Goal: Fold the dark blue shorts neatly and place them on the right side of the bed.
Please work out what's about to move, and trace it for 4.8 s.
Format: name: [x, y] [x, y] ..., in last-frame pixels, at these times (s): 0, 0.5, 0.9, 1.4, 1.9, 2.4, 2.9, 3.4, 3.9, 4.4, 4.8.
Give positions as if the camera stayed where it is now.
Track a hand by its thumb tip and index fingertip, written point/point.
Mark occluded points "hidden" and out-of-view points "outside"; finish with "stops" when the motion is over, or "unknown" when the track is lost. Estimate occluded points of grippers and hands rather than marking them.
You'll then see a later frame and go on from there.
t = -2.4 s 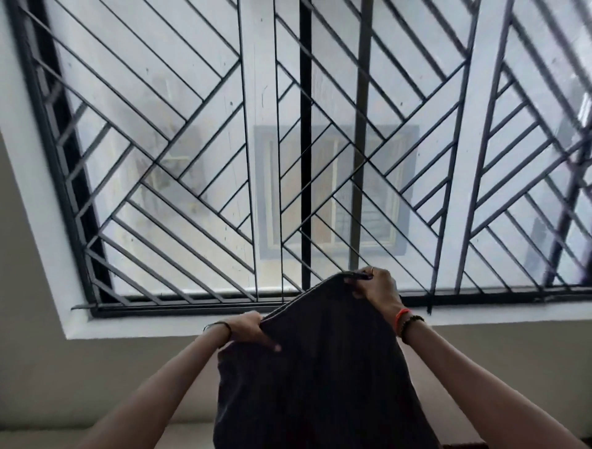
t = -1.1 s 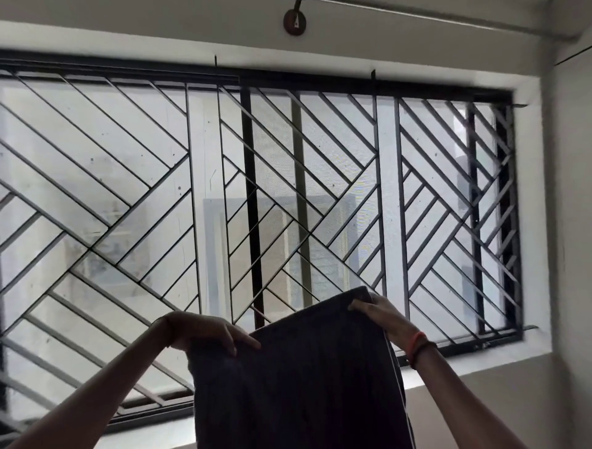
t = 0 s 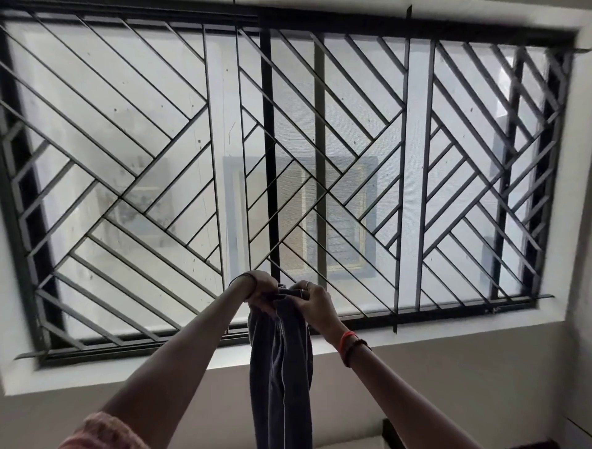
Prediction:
dark blue shorts with white piping: [281, 375] [280, 384] [291, 381] [300, 387] [271, 417] [264, 442] [277, 434] [269, 357] outside outside outside
left hand: [287, 298]/[276, 304] [271, 306]/[272, 316] [267, 339]/[276, 278] [267, 319]/[272, 319] [274, 307]/[268, 311] [273, 365]/[269, 346] [253, 369]/[253, 364] [250, 321]/[252, 319] outside outside outside
right hand: [282, 298]/[285, 294] [280, 312]/[282, 301] [291, 299]/[287, 293] [311, 292]/[295, 286] [303, 301]/[293, 302] [287, 361]/[288, 348] [292, 365]/[291, 354] [290, 328]/[284, 320] outside outside outside

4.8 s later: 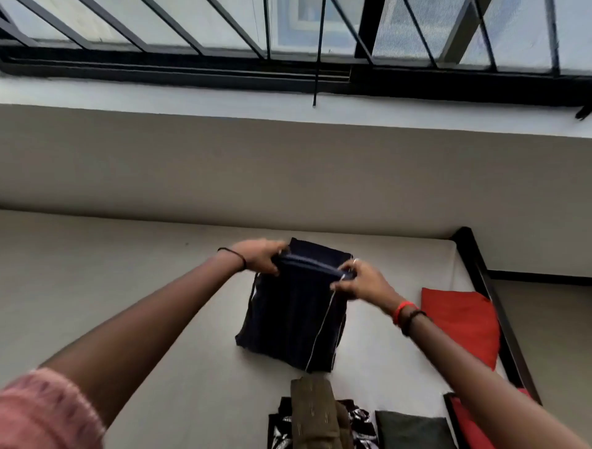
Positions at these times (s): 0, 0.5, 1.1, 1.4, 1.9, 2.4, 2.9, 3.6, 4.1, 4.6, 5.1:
dark blue shorts with white piping: [296, 310] [305, 300] [303, 300] [298, 312] [299, 308] [297, 302] [298, 303] [392, 365] outside outside outside
left hand: [277, 267]/[287, 244] [254, 313]/[245, 308] [262, 321]/[253, 327] [253, 340]/[244, 344] [251, 283]/[254, 286] [260, 303]/[248, 315] [272, 306]/[268, 308] [360, 359]/[367, 344] [398, 432]/[396, 408] [323, 401]/[325, 404] outside
right hand: [333, 284]/[339, 269] [332, 338]/[338, 341] [325, 344]/[326, 338] [327, 352]/[335, 340] [346, 304]/[343, 304] [335, 305]/[339, 320] [318, 307]/[323, 311] [421, 426]/[418, 404] outside outside outside

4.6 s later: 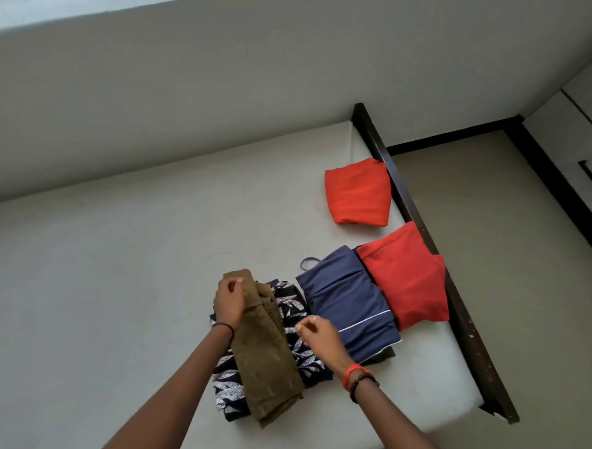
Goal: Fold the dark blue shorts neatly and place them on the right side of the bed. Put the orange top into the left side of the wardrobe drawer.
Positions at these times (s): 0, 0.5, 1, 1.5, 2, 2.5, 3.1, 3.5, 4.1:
olive brown folded garment: [262, 347] [262, 347] [263, 344] [289, 333] [347, 302] [345, 310] [336, 300] stops
left hand: [240, 285]/[244, 287] [250, 325]/[244, 325] [248, 316]/[234, 316] [275, 314]/[281, 301] [332, 273]/[337, 270] [335, 267]/[329, 271] [317, 229]/[295, 253] [319, 190]/[316, 201] [351, 187]/[340, 193]
right hand: [295, 331]/[294, 333] [266, 339]/[282, 324] [257, 339]/[280, 329] [293, 336]/[298, 311] [363, 308]/[351, 296] [358, 305]/[359, 297] [363, 284]/[375, 288] [384, 196]/[391, 205] [368, 188]/[370, 191]

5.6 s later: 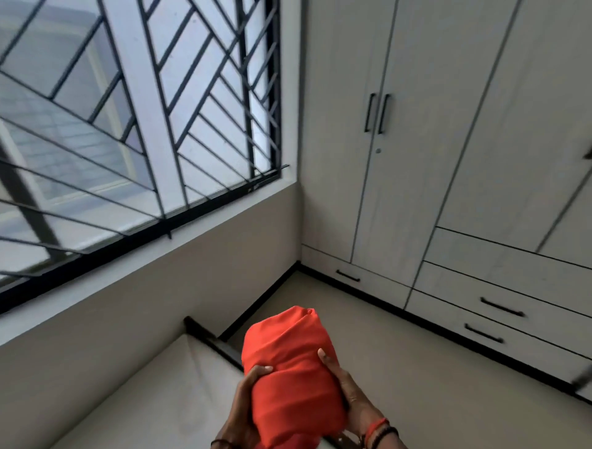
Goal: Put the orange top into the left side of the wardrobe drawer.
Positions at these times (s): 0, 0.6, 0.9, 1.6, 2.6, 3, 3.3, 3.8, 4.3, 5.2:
orange folded top: [293, 378] [460, 358] [525, 360] [580, 299] [514, 291] [497, 290] [487, 294] [484, 294] [487, 297] [492, 292]
wardrobe drawer with black handle: [501, 305] [501, 305] [501, 305] [501, 305] [501, 305] [501, 305] [507, 309] [507, 312] [508, 319] [509, 332]
left hand: [285, 376]/[294, 373] [452, 347]/[443, 349] [511, 347]/[506, 354] [567, 280]/[559, 293] [512, 281]/[498, 289] [495, 283]/[483, 289] [484, 288]/[476, 293] [479, 288]/[473, 291] [481, 290]/[477, 294] [489, 288]/[482, 292]
right hand: [315, 353]/[305, 368] [494, 363]/[466, 359] [557, 366]/[525, 362] outside/[591, 301] [538, 291]/[525, 300] [520, 309]/[515, 309] [508, 311]/[507, 305] [509, 313]/[505, 311] [506, 324]/[504, 329] [513, 347]/[506, 349]

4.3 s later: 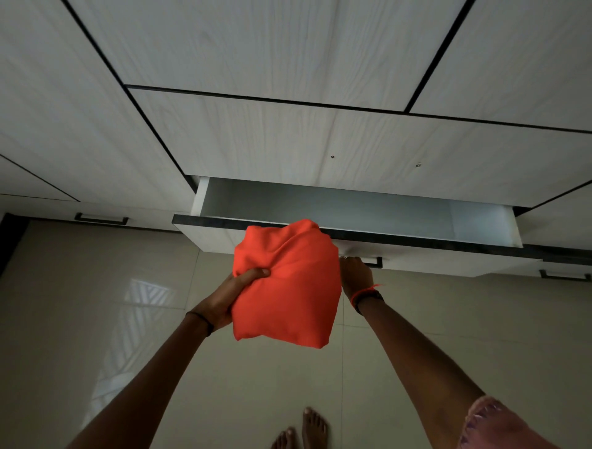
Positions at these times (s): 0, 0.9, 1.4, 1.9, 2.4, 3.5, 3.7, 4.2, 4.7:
orange folded top: [287, 284] [294, 270] [304, 281] [301, 295] [305, 306] [300, 348] [299, 323] [271, 313] [264, 252]
wardrobe drawer with black handle: [352, 231] [353, 260] [351, 270] [352, 283] [348, 308] stops
left hand: [270, 273]/[274, 266] [281, 274]/[278, 266] [290, 282]/[285, 275] [285, 298]/[284, 285] [289, 307]/[287, 295] [282, 352]/[281, 332] [281, 332]/[280, 316] [255, 310]/[258, 297] [244, 248]/[242, 241]
right hand: [344, 266]/[343, 271] [350, 329]/[342, 325] [347, 353]/[339, 349] [340, 404]/[340, 398] outside [351, 389]/[348, 411] [353, 303]/[327, 313] [292, 305]/[290, 301] [279, 248]/[281, 246]

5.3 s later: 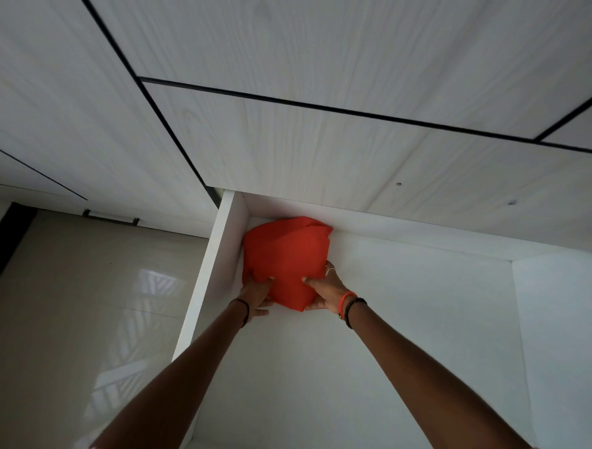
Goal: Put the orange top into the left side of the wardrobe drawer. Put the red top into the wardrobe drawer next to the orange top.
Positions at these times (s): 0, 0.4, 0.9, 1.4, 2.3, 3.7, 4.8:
left hand: [274, 276]/[254, 270] [271, 277]/[251, 262] [255, 296]/[261, 293] outside unknown
right hand: [302, 278]/[316, 264] [300, 277]/[314, 263] [284, 302]/[294, 291] [110, 417]/[128, 403] unknown

